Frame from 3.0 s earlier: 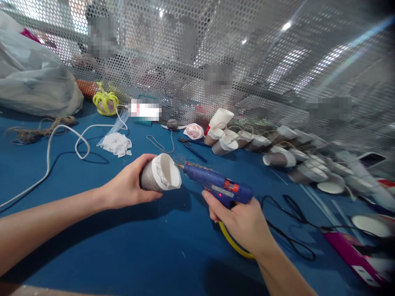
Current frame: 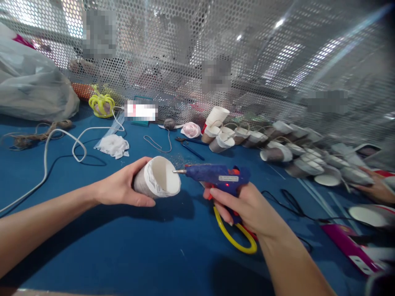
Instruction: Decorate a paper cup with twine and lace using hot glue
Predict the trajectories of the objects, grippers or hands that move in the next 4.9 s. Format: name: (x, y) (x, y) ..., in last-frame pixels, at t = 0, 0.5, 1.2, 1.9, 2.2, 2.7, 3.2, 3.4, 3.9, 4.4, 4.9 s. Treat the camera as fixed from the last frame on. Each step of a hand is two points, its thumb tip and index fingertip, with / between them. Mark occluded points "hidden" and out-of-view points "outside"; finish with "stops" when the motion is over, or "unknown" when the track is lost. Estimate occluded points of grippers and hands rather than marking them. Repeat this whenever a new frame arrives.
twine-wrapped paper cup with lace rim: (157, 178) (157, 177) (156, 172) (156, 171) (157, 176) (156, 170) (155, 168) (155, 168) (155, 171) (156, 174) (155, 171)
blue hot glue gun: (220, 178) (217, 182) (206, 174) (208, 181) (212, 180) (215, 173) (202, 174) (205, 175) (203, 181) (205, 182) (207, 173)
left hand: (155, 203)/(161, 167) (157, 200)/(160, 165) (160, 202)/(162, 161) (160, 195)/(158, 163) (158, 200)/(157, 165) (160, 191)/(156, 161) (160, 191)/(158, 159) (160, 190)/(157, 160) (159, 190)/(154, 163) (158, 193)/(155, 164) (161, 194)/(152, 159)
right hand: (208, 189)/(205, 195) (206, 192)/(207, 201) (200, 182)/(195, 187) (193, 190)/(203, 209) (195, 189)/(205, 210) (203, 180)/(200, 188) (198, 181)/(194, 188) (194, 182)/(190, 191) (190, 190)/(197, 211) (193, 190)/(204, 212) (199, 179)/(193, 187)

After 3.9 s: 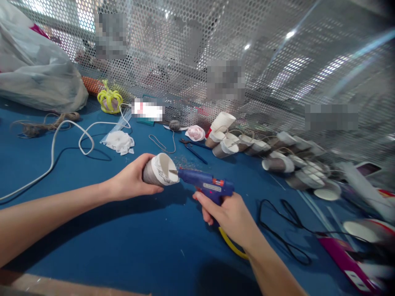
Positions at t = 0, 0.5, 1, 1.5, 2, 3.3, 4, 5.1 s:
blue hot glue gun: (208, 184) (211, 185) (213, 176) (207, 179) (214, 180) (205, 178) (207, 183) (208, 178)
right hand: (195, 192)/(200, 213) (199, 192)/(208, 215) (205, 182)/(198, 189) (197, 184)/(190, 193) (201, 188)/(199, 200) (202, 183)/(194, 185) (195, 189)/(195, 205) (199, 183)/(191, 190)

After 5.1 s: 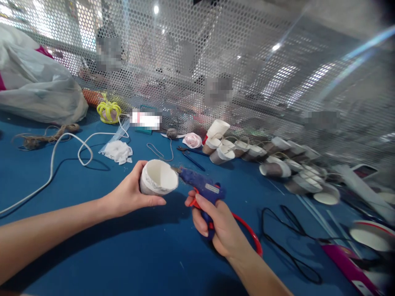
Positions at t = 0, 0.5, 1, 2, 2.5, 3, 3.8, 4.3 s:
blue hot glue gun: (204, 187) (205, 188) (208, 194) (209, 194) (209, 194) (217, 192) (218, 193) (221, 193)
right hand: (195, 191)/(188, 198) (192, 194)/(185, 202) (191, 197)/(188, 209) (196, 201)/(206, 218) (197, 202)/(208, 220) (202, 199)/(212, 225) (202, 202)/(218, 231) (204, 199)/(204, 209)

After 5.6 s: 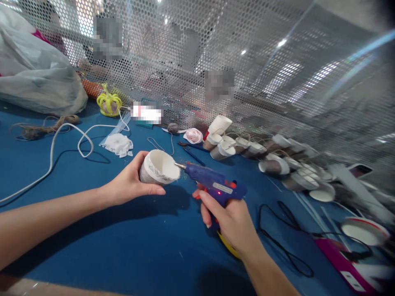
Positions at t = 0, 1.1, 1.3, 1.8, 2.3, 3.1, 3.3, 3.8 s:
blue hot glue gun: (215, 183) (207, 181) (211, 183) (216, 183) (220, 177) (204, 179) (203, 181) (206, 181)
right hand: (199, 190)/(195, 200) (198, 187)/(190, 193) (195, 188)/(191, 199) (199, 191)/(199, 207) (206, 185)/(200, 189) (201, 188)/(193, 190) (196, 191)/(188, 196) (198, 190)/(190, 195)

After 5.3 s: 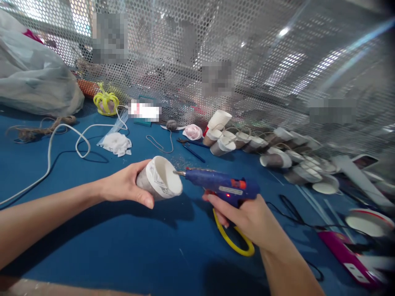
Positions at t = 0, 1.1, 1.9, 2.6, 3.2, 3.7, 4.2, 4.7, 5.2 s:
twine-wrapped paper cup with lace rim: (159, 179) (154, 195) (154, 195) (157, 192) (151, 203) (151, 200) (159, 180) (160, 184) (159, 176)
blue hot glue gun: (223, 185) (218, 191) (218, 200) (219, 201) (217, 190) (217, 199) (221, 185) (215, 186) (216, 187)
left hand: (157, 207)/(168, 175) (143, 199)/(164, 201) (146, 208)/(165, 194) (148, 209)/(165, 190) (148, 187)/(169, 199) (148, 180)/(164, 193) (163, 207)/(159, 169) (162, 203)/(162, 168) (159, 192)/(157, 161)
right hand: (205, 196)/(210, 209) (204, 203)/(212, 213) (206, 212)/(231, 231) (207, 213)/(234, 235) (204, 204)/(210, 213) (205, 211)/(214, 221) (206, 192)/(206, 202) (201, 194)/(215, 213) (203, 198)/(224, 223)

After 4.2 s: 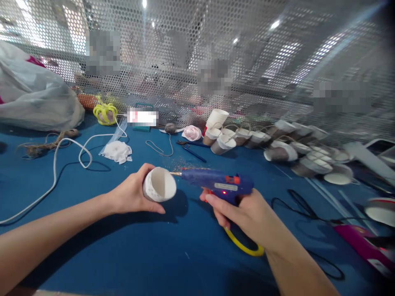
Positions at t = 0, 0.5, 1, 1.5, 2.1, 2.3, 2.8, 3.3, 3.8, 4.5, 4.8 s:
twine-wrapped paper cup with lace rim: (159, 184) (161, 188) (158, 181) (157, 178) (156, 174) (154, 172) (157, 173) (155, 173) (155, 174) (161, 185) (161, 199)
blue hot glue gun: (219, 184) (214, 186) (215, 187) (210, 196) (212, 195) (211, 188) (214, 188) (215, 186) (208, 194) (220, 179) (218, 179)
left hand: (165, 211)/(158, 174) (163, 207)/(161, 172) (160, 197)/(155, 166) (158, 188)/(158, 160) (152, 181)/(155, 157) (152, 180)/(153, 158) (157, 190)/(156, 155) (150, 180)/(154, 156) (154, 182)/(152, 160) (160, 200)/(169, 180) (147, 210)/(175, 195)
right hand: (204, 193)/(207, 203) (200, 196)/(217, 213) (203, 199)/(226, 223) (198, 205)/(222, 230) (198, 203)/(218, 227) (196, 201)/(215, 226) (198, 197)/(214, 221) (197, 199)/(215, 225) (195, 204)/(203, 220) (203, 188)/(202, 195) (205, 189)/(202, 191)

